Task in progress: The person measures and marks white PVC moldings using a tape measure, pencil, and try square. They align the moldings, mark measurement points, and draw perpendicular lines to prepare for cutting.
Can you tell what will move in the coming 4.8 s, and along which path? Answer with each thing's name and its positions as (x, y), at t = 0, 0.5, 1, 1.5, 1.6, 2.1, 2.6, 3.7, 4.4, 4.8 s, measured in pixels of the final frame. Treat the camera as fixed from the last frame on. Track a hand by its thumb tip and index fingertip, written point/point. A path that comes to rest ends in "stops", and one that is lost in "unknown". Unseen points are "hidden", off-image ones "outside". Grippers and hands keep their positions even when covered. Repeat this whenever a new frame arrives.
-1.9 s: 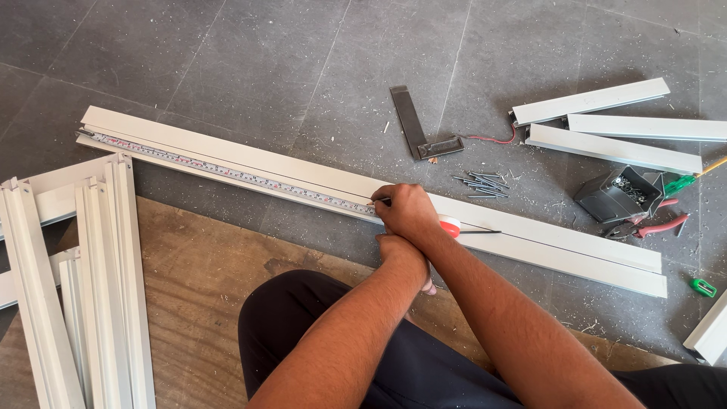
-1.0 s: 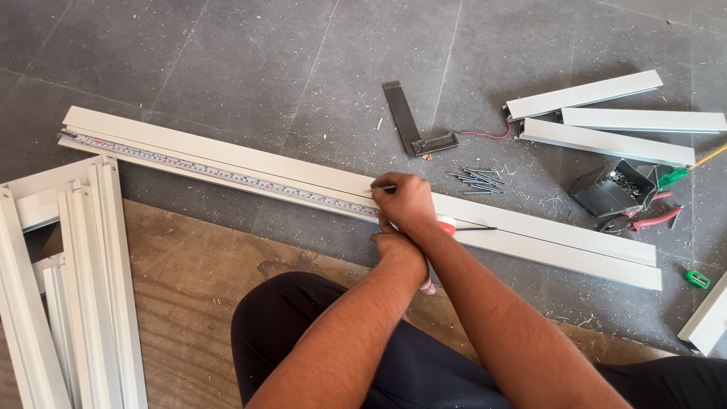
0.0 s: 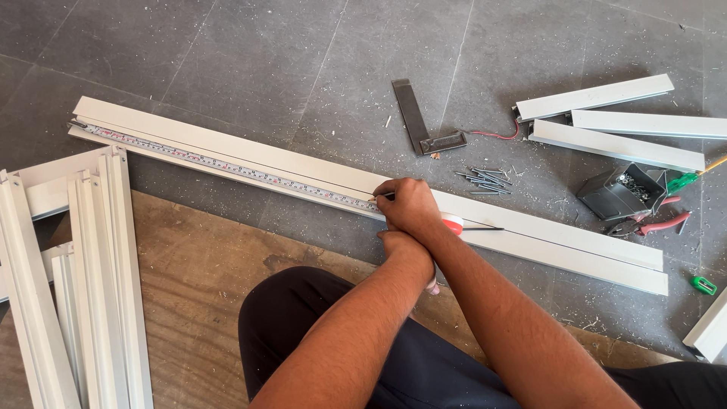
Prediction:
red and white tape measure: (451, 224) (451, 224) (451, 224) (433, 226) (434, 227) (426, 228) (402, 235) (409, 301) (345, 231) (358, 217)
short dark pencil: (383, 197) (384, 196) (402, 181) (423, 216) (424, 218) (421, 217) hidden hidden hidden hidden
left hand: (436, 298)/(423, 242) (436, 299)/(423, 243) (429, 295)/(425, 238) (431, 300)/(420, 222) (432, 299)/(419, 222) (400, 229)/(403, 226) (379, 229)/(383, 226) (445, 283)/(436, 286) (373, 226)/(356, 223) (384, 222)/(366, 216)
right hand: (381, 200)/(377, 195) (382, 200)/(378, 195) (391, 179)/(390, 172) (424, 230)/(425, 211) (424, 231)/(426, 209) (423, 236)/(423, 216) (397, 244)/(402, 221) (593, 270)/(573, 270) (633, 275)/(628, 281) (629, 276)/(628, 283)

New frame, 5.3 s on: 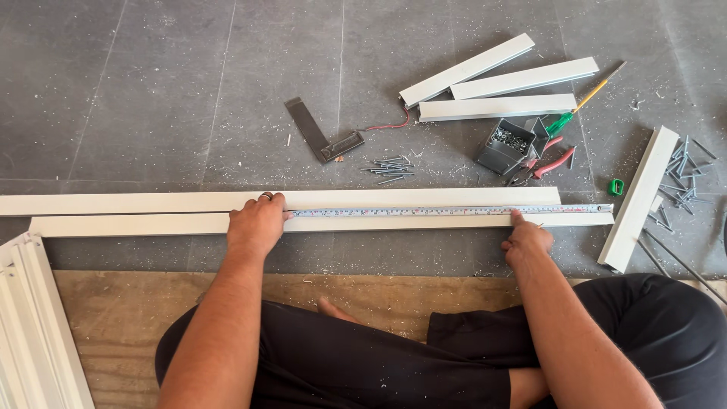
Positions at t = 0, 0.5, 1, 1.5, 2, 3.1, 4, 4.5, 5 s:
red and white tape measure: (273, 215) (276, 215) (278, 215) (278, 218) (280, 218) (298, 227) (287, 284) hidden hidden
long white PVC molding: (267, 200) (267, 200) (267, 200) (267, 200) (267, 200) (267, 200) (267, 200) (267, 200) (298, 201)
left hand: (292, 213)/(277, 210) (291, 218)/(279, 210) (291, 219)/(280, 209) (294, 220)/(283, 211) (296, 221)/(284, 213) (313, 229)/(306, 228) (309, 268)/(294, 267) (287, 242)/(280, 228) (333, 237)/(332, 185)
right hand: (514, 212)/(520, 219) (514, 212)/(519, 220) (513, 210)/(518, 220) (515, 213)/(519, 222) (515, 213)/(519, 222) (527, 208)/(519, 219) (452, 219)/(434, 227) (607, 196)/(601, 194) (578, 208)/(583, 201)

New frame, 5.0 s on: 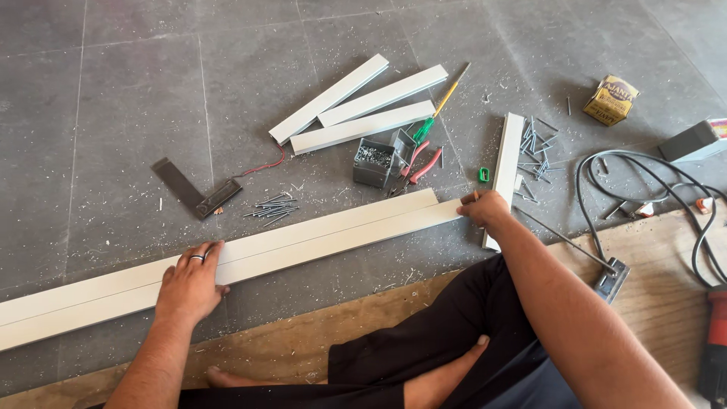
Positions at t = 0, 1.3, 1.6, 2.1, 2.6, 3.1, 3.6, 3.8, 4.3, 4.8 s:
short dark pencil: hidden hidden hidden hidden hidden hidden (209, 263) (222, 265) (248, 269) (250, 267)
black metal try square: (187, 193) (187, 193) (187, 193) (187, 193) (175, 191) (156, 195) (106, 236) (135, 254) (191, 275) (187, 274)
long white PVC molding: (193, 285) (167, 290) (167, 290) (200, 290) (183, 289) (159, 303) (159, 303) (159, 303) (202, 296) (207, 295)
long white PVC molding: (176, 267) (165, 268) (165, 267) (204, 269) (199, 267) (159, 281) (159, 281) (159, 281) (205, 274) (209, 272)
right hand: (461, 211)/(465, 204) (440, 213)/(439, 201) (440, 213)/(439, 203) (424, 193)/(427, 187) (230, 211)/(220, 193) (190, 225)/(186, 203) (205, 263)/(193, 258) (244, 266)/(237, 258) (261, 296)/(246, 246) (262, 297)/(249, 245)

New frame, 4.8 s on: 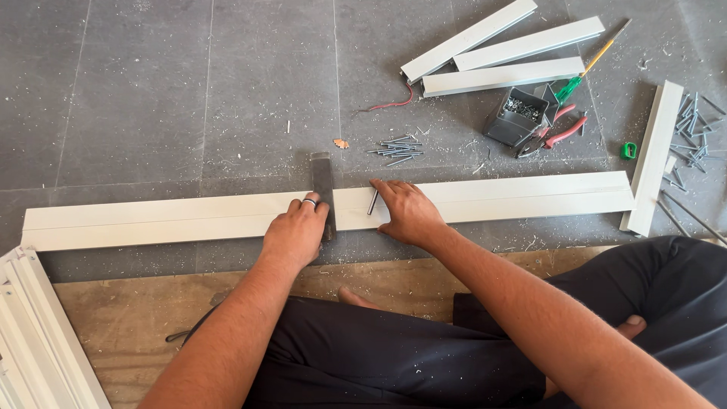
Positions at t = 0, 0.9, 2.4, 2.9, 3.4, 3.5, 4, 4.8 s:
short dark pencil: (374, 201) (375, 203) (363, 207) (355, 214) (354, 217) (354, 216) (354, 220) (353, 225)
left hand: (314, 248)/(317, 212) (323, 255)/(335, 211) (316, 250)/(332, 213) stops
right hand: (381, 232)/(376, 179) (381, 233)/(375, 181) (357, 213)/(355, 206) (352, 219)/(347, 211) (351, 223)/(346, 216) (351, 222)/(348, 214) (351, 224)/(345, 217) (350, 233)/(343, 227)

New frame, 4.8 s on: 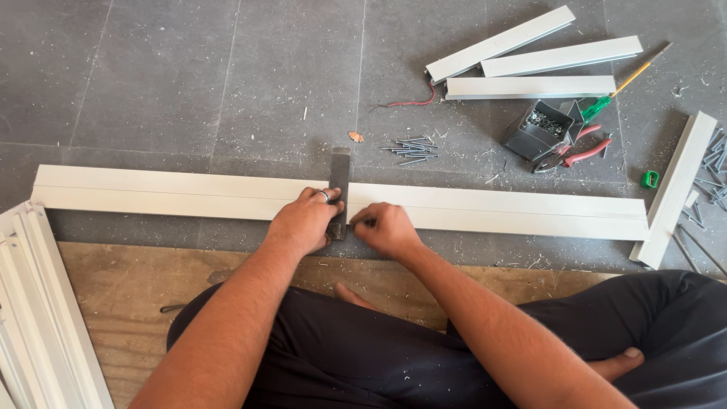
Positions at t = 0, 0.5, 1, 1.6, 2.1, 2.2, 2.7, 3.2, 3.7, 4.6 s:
short dark pencil: (363, 222) (364, 189) (364, 189) (364, 185) (362, 198) (368, 187) (453, 195) (465, 197) (460, 202) (400, 218)
black metal try square: (338, 193) (338, 193) (339, 193) (338, 192) (339, 195) (340, 193) (336, 187) (286, 165) (299, 117) (299, 117)
left hand: (319, 243)/(339, 206) (320, 242)/(340, 206) (320, 243)/(340, 206) (320, 242)/(340, 205) (320, 243)/(341, 205) (320, 244)/(341, 205) (322, 246)/(329, 216) (296, 179)/(295, 179) (162, 269)/(133, 252) (210, 197)/(218, 193)
right hand: (359, 229)/(352, 222) (362, 192)/(359, 184) (361, 193)/(358, 182) (362, 191)/(359, 181) (360, 198)/(356, 190) (362, 190)/(359, 179) (447, 197)/(443, 180) (458, 199)/(455, 182) (457, 203)/(450, 185) (391, 227)/(388, 201)

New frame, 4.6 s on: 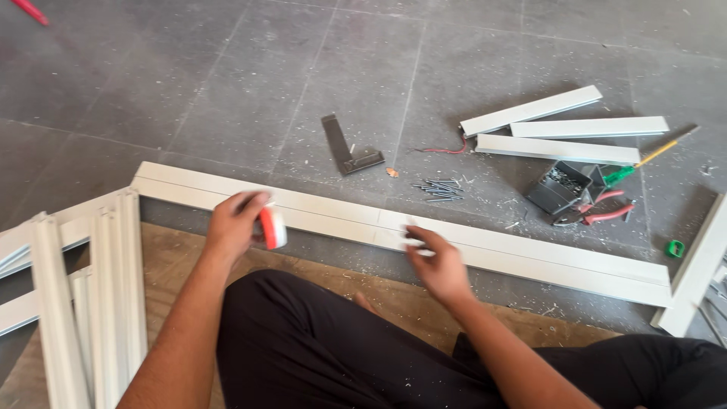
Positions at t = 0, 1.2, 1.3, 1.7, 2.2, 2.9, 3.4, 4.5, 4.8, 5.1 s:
red and white tape measure: (271, 227) (501, 262) (492, 262) (479, 255) (468, 254) (461, 253) (461, 252) (442, 248) (442, 257) (466, 246)
short dark pencil: (416, 241) (493, 250) (484, 253) (469, 242) (462, 237) (457, 234) (458, 233) (431, 233) (443, 231) (430, 230)
left hand: (262, 198)/(269, 197) (269, 203)/(261, 198) (275, 208)/(249, 192) (380, 271)/(374, 233) (373, 268)/(373, 232) (376, 275)/(383, 235) (373, 282)/(383, 234) (369, 284)/(382, 235) (367, 287)/(383, 234) (371, 278)/(383, 235)
right hand: (407, 247)/(407, 224) (489, 263)/(493, 260) (478, 262)/(483, 261) (467, 252)/(471, 253) (462, 249)/(465, 253) (456, 245)/(460, 253) (455, 247)/(460, 252) (428, 261)/(430, 235) (441, 263)/(442, 247) (429, 248)/(423, 236)

